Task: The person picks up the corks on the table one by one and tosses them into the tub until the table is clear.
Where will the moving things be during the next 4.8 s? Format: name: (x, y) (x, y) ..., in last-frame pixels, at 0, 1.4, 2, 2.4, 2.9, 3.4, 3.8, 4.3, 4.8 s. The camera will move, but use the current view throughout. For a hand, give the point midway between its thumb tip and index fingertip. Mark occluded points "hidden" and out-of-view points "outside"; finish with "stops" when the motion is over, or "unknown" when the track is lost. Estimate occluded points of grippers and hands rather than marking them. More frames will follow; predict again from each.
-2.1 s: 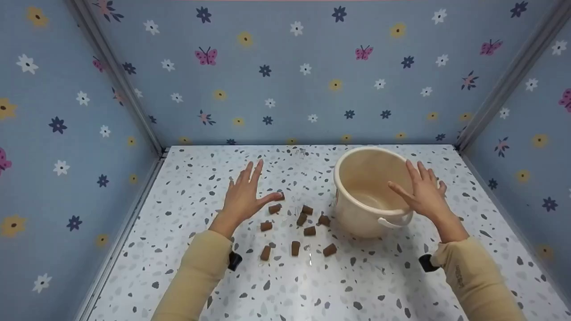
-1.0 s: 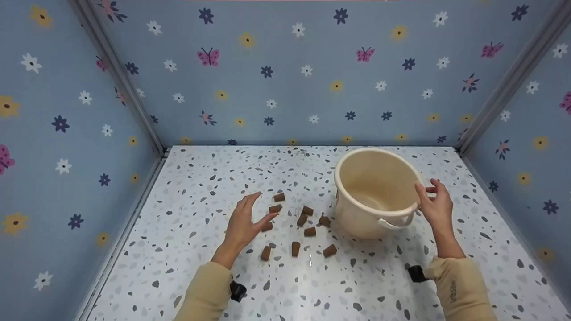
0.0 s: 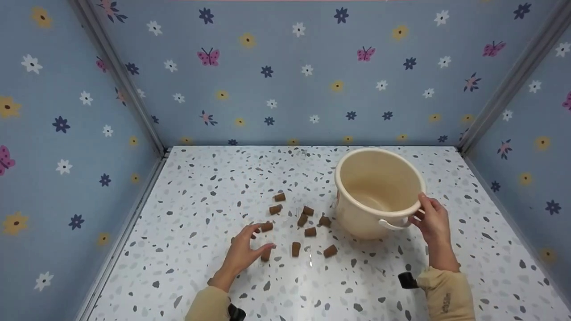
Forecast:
brown cork: (266, 255) (265, 254) (265, 247) (271, 236) (282, 221) (296, 202) (314, 189) (337, 181) (352, 178)
left hand: (262, 230) (262, 248) (262, 243) (268, 231) (279, 215) (293, 197) (311, 185) (334, 176) (349, 176)

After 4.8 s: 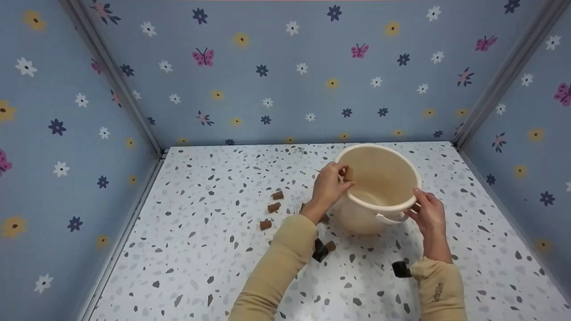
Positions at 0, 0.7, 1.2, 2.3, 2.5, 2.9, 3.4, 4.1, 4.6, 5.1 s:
left hand: (345, 172) (355, 167) (345, 159) (295, 181) (289, 186) (274, 197) (261, 212) (258, 220) stops

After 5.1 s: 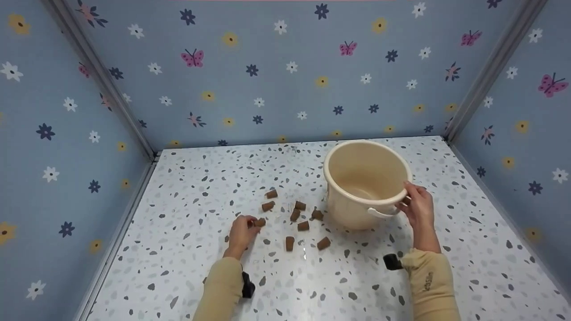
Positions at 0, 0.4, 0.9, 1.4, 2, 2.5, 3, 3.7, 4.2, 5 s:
brown cork: (260, 223) (259, 220) (263, 210) (275, 194) (308, 180) (335, 177) (349, 176) hidden hidden hidden
left hand: (252, 220) (252, 217) (256, 208) (269, 193) (302, 179) (328, 176) (340, 175) (341, 173) (328, 174) (306, 197)

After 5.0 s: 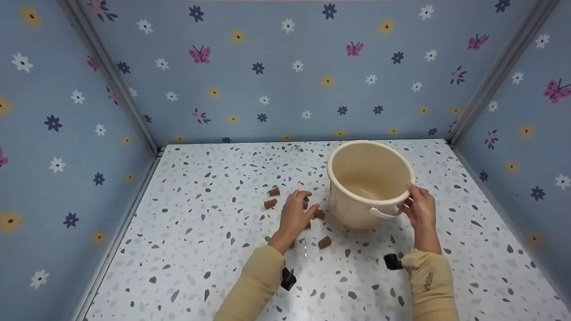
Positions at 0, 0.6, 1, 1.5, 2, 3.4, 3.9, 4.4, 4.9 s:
brown cork: (292, 244) (292, 244) (292, 244) (288, 241) (287, 242) (307, 226) (323, 211) (339, 191) (345, 176)
left hand: (309, 195) (298, 215) (292, 227) (287, 235) (283, 236) (304, 222) (321, 207) (337, 188) (342, 175)

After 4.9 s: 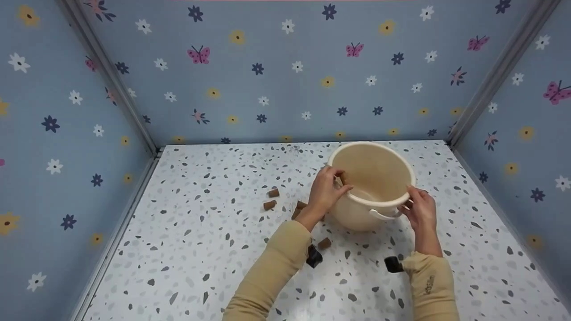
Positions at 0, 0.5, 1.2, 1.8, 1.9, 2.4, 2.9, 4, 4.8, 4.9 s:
brown cork: (345, 178) (345, 174) (348, 183) (351, 190) stops
left hand: (342, 177) (343, 175) (343, 171) (332, 175) (329, 178) (318, 194) (318, 211) (317, 240) stops

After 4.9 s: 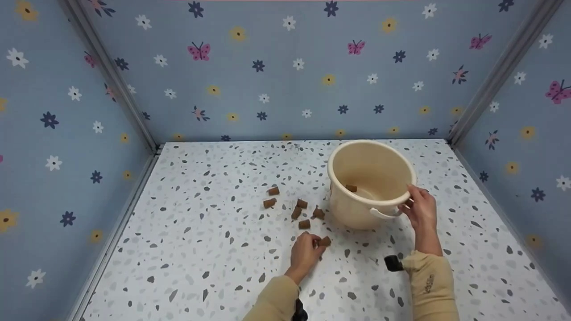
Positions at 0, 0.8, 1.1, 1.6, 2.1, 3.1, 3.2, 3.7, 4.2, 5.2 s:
brown cork: (324, 242) (323, 237) (322, 231) (322, 218) (333, 196) (352, 172) (353, 171) (357, 182) (360, 192) (360, 192)
left hand: (316, 239) (315, 236) (315, 230) (316, 216) (326, 195) (344, 171) (345, 170) (343, 167) (338, 165) (326, 178)

